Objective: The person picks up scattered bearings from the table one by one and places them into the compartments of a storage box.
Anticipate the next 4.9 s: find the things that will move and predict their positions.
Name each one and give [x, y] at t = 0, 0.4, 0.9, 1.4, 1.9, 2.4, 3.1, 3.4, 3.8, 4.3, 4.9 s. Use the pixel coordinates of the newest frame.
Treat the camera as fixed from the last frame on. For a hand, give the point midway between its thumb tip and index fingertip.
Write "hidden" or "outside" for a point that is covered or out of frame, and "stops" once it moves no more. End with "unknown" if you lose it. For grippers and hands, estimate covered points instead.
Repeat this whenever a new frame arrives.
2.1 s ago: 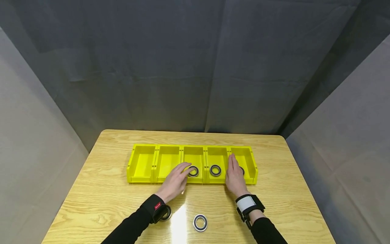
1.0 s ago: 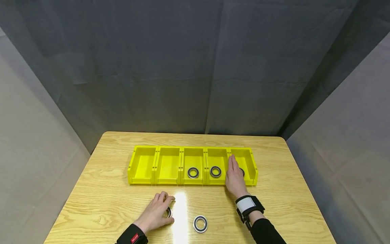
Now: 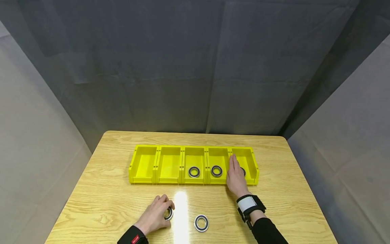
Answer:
metal ball bearing with black seal: [167, 213] [168, 214] [168, 212] [168, 210] [168, 207] [169, 206] [170, 204] [170, 204] [169, 201] [168, 197] [166, 193]
left hand: [173, 215] [173, 215] [174, 214] [175, 212] [174, 208] [176, 207] [176, 204] [176, 204] [176, 201] [175, 197] [173, 193]

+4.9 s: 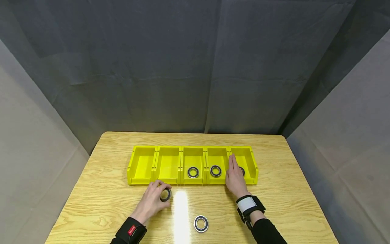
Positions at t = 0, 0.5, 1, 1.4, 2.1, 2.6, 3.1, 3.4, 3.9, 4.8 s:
metal ball bearing with black seal: [165, 195] [164, 194] [164, 193] [164, 192] [163, 192] [164, 191] [166, 194] [179, 209] stops
left hand: [172, 194] [171, 194] [171, 193] [170, 191] [170, 192] [171, 192] [173, 195] [181, 198] [193, 200] [186, 209]

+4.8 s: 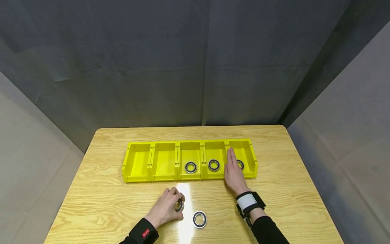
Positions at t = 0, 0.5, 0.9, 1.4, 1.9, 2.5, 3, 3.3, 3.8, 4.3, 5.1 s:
metal ball bearing with black seal: [179, 205] [168, 182] [165, 171] [167, 164] [167, 164] [167, 165] stops
left hand: [184, 206] [175, 182] [172, 171] [173, 164] [174, 164] [173, 167] [173, 168] [173, 168] [169, 163] [177, 166] [187, 182]

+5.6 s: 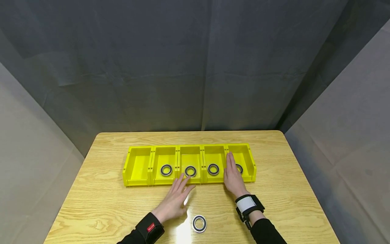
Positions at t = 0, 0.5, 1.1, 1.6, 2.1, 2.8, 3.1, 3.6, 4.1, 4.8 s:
left hand: [191, 195] [192, 201] [192, 203] [192, 203] [193, 207] [194, 208] [195, 209] [196, 211] [196, 213] [197, 217]

